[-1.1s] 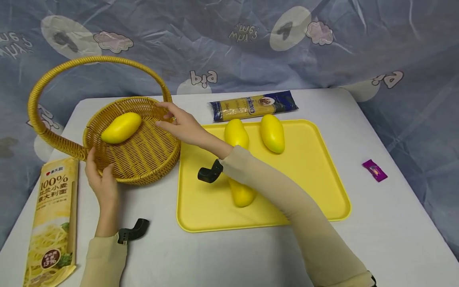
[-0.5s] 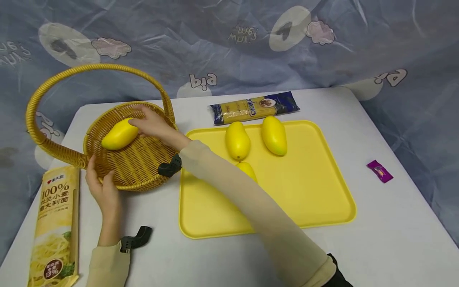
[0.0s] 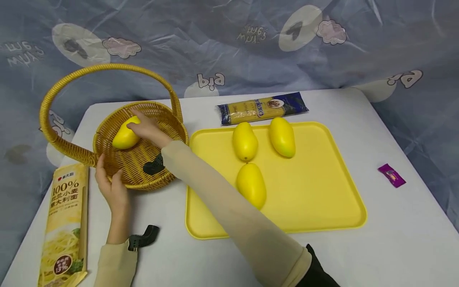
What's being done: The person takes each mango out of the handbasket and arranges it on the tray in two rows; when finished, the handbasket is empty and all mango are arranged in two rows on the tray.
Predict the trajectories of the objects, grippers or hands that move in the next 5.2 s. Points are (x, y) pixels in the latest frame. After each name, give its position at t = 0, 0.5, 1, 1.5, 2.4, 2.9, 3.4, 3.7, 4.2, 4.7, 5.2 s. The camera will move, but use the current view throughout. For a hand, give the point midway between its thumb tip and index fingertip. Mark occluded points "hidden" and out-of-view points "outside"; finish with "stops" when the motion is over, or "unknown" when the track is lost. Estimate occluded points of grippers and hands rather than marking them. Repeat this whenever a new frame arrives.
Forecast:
yellow mango: (128, 133) (129, 132) (128, 142) (134, 149) (150, 139) (177, 148) (224, 154) (253, 156) (284, 171) (293, 184) (292, 183)
right hand: (133, 116) (128, 123) (122, 141) (126, 151) (143, 140) (175, 149) (227, 156) (257, 160) (290, 171) (299, 181) (296, 181)

